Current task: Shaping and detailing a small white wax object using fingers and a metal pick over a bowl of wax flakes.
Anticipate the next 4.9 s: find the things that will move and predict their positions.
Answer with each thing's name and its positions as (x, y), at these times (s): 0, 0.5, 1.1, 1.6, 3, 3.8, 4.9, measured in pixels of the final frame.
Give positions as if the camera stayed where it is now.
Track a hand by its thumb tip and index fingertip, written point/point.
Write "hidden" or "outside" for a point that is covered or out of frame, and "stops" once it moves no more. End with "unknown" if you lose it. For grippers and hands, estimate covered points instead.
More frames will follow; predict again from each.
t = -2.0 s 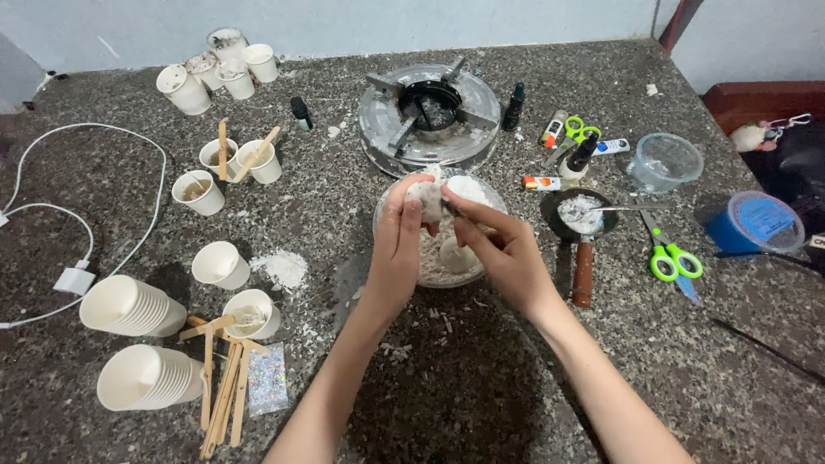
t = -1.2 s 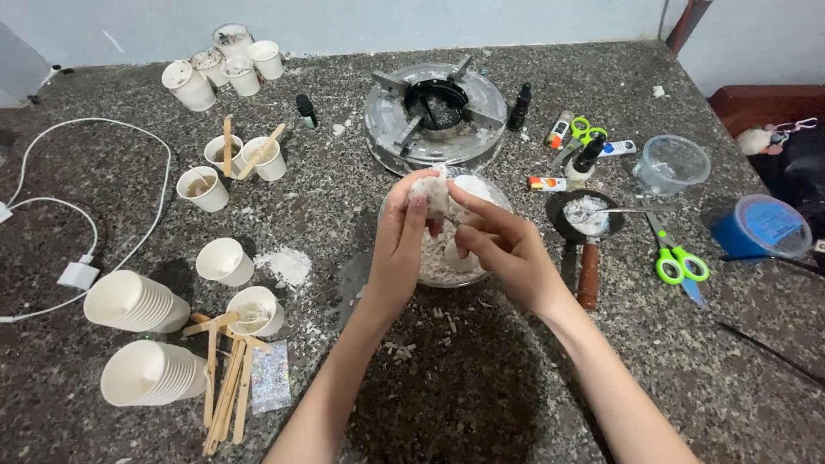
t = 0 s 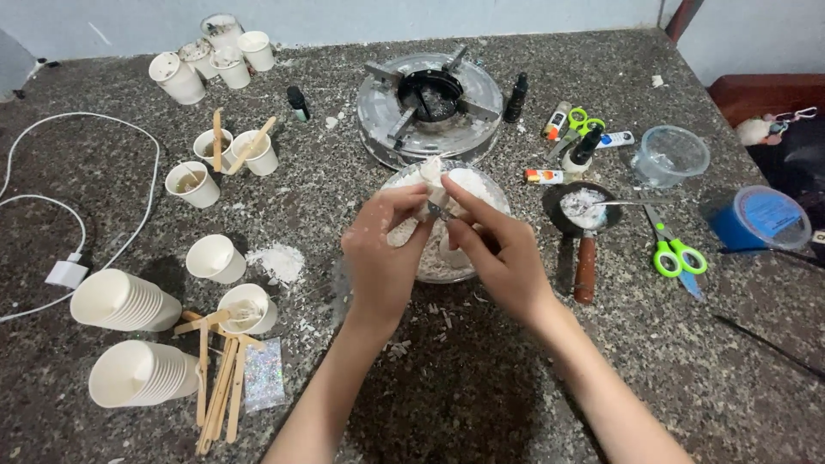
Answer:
small metal carving blade: (440, 211) (443, 213) (444, 207) (452, 202) stops

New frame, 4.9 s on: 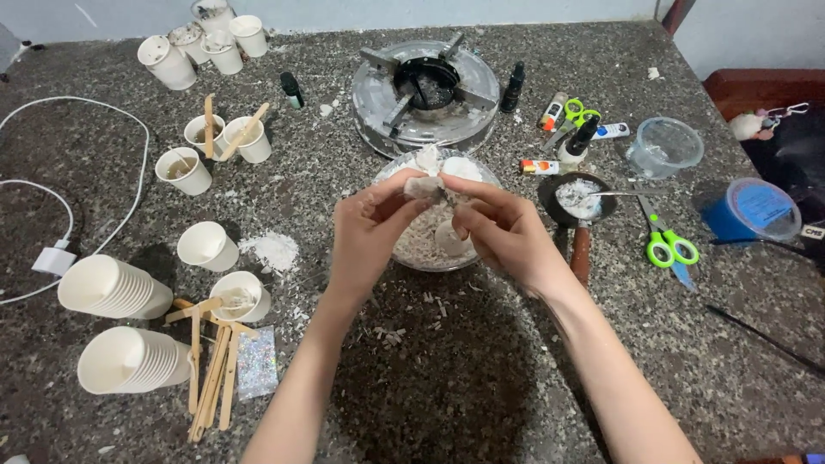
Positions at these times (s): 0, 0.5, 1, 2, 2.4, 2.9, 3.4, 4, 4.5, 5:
small metal carving blade: (446, 197) (450, 191) (450, 191) (445, 201) (448, 191) (461, 176) (436, 199) stops
right hand: (463, 211)/(443, 180) (465, 210)/(448, 187) (466, 211)/(447, 186) (461, 216)/(442, 186) (466, 209)/(447, 189) (478, 196)/(463, 169) (456, 213)/(443, 170) stops

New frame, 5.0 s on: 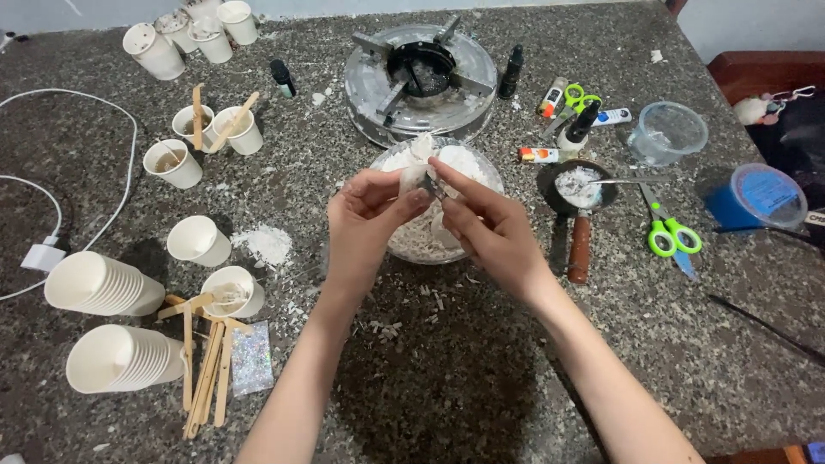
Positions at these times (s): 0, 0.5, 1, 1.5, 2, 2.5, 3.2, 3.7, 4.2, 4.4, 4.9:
right hand: (453, 203)/(436, 163) (447, 207)/(434, 163) (455, 202)/(439, 168) (446, 205)/(432, 189) (452, 195)/(430, 158) (447, 206)/(428, 164) (446, 207)/(427, 159) (446, 204)/(428, 161) (447, 202)/(428, 164) (437, 212)/(425, 162) (448, 204)/(426, 169)

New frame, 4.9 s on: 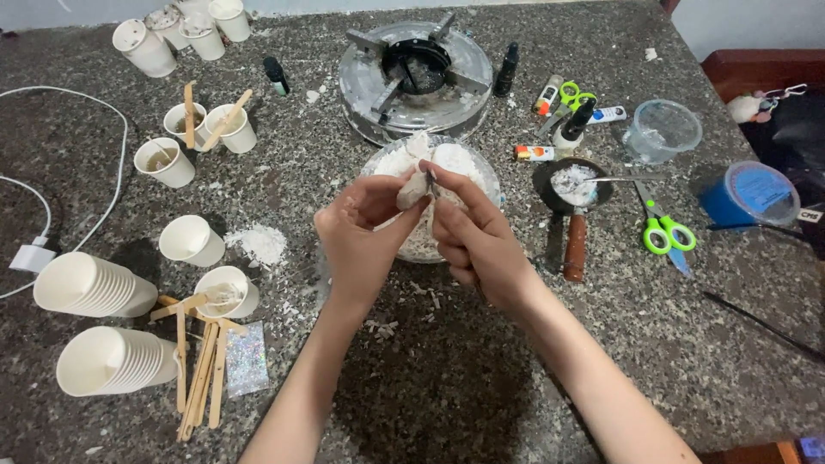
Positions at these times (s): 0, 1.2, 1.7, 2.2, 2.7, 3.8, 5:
small white wax piece: (412, 191) (410, 191) (408, 185) (399, 179) (404, 192) (409, 194) (412, 185)
small metal carving blade: (431, 186) (421, 194) (432, 185) (435, 186) (420, 198) (421, 193) (434, 181)
left hand: (434, 196)/(416, 184) (432, 193)/(415, 183) (434, 192)/(414, 178) (401, 187)/(393, 178) (411, 196)/(407, 196) (419, 200)/(415, 202) (420, 198)/(409, 183)
right hand: (446, 201)/(423, 166) (435, 207)/(419, 170) (446, 197)/(426, 169) (456, 190)/(432, 183) (436, 212)/(424, 171) (431, 209)/(418, 181) (449, 196)/(432, 181)

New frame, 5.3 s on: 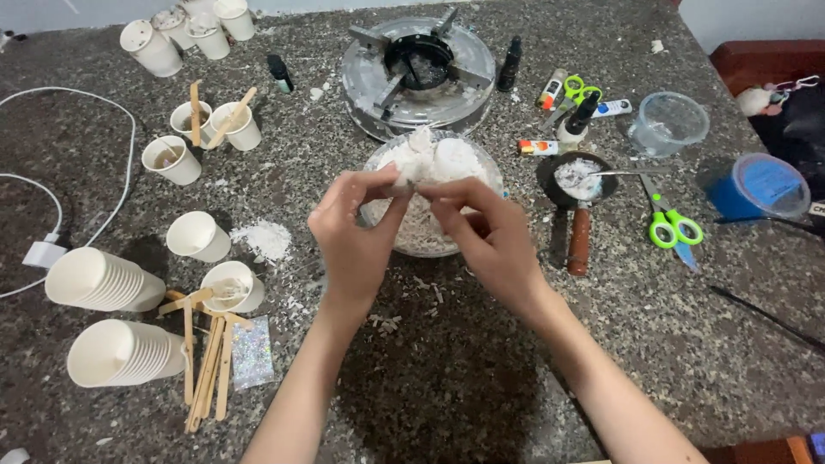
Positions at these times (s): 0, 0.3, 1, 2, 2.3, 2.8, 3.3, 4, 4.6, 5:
small metal carving blade: (415, 188) (414, 188) (445, 175) (462, 165) (417, 193) (425, 186) (432, 183) (424, 195) (420, 196) (430, 187)
left hand: (413, 187)/(399, 175) (417, 189)/(405, 175) (418, 187)/(395, 171) (426, 197)/(407, 180) (410, 187)/(396, 176) (422, 186)/(404, 172) (413, 179)/(400, 155) (425, 191)/(409, 174) stops
right hand: (438, 202)/(422, 189) (436, 197)/(420, 189) (452, 181)/(437, 167) (468, 178)/(455, 157) (434, 206)/(421, 186) (437, 191)/(420, 176) (448, 195)/(431, 176) (441, 208)/(428, 173) (437, 210)/(424, 170) (449, 205)/(434, 176)

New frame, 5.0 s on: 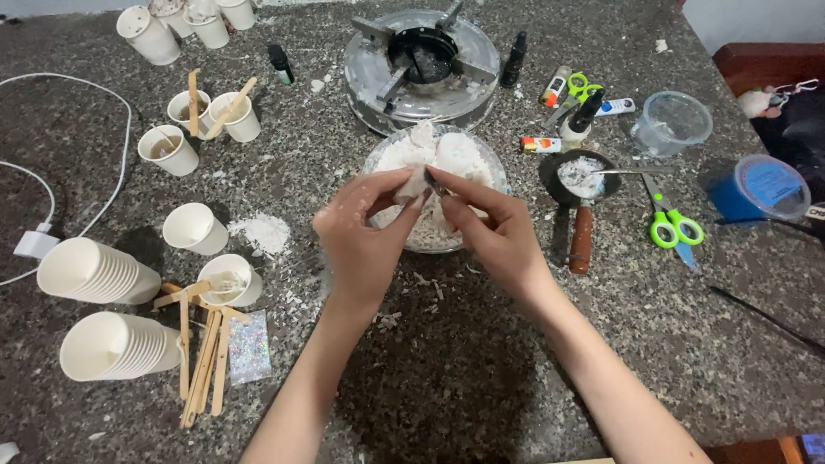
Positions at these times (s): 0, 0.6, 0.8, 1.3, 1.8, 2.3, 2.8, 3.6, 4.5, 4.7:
small white wax piece: (411, 184) (406, 185) (408, 186) (408, 182) (405, 142) (404, 158) (407, 161) (403, 164) stops
small metal carving blade: (433, 183) (423, 194) (425, 193) (431, 180) (427, 139) (414, 152) (422, 155) (411, 162) (418, 158) (412, 172)
left hand: (427, 190)/(409, 171) (420, 188)/(404, 170) (422, 192)/(404, 172) (422, 187)/(405, 173) (425, 149)/(404, 132) (422, 160)/(406, 149) (421, 165)/(408, 156) (415, 167)/(399, 162) stops
right hand: (452, 202)/(437, 172) (440, 210)/(427, 170) (441, 208)/(428, 171) (452, 199)/(435, 172) (450, 163)/(432, 138) (423, 171)/(411, 133) (430, 170)/(414, 140) (419, 170)/(409, 141) (421, 177)/(411, 138) (420, 180)/(408, 139)

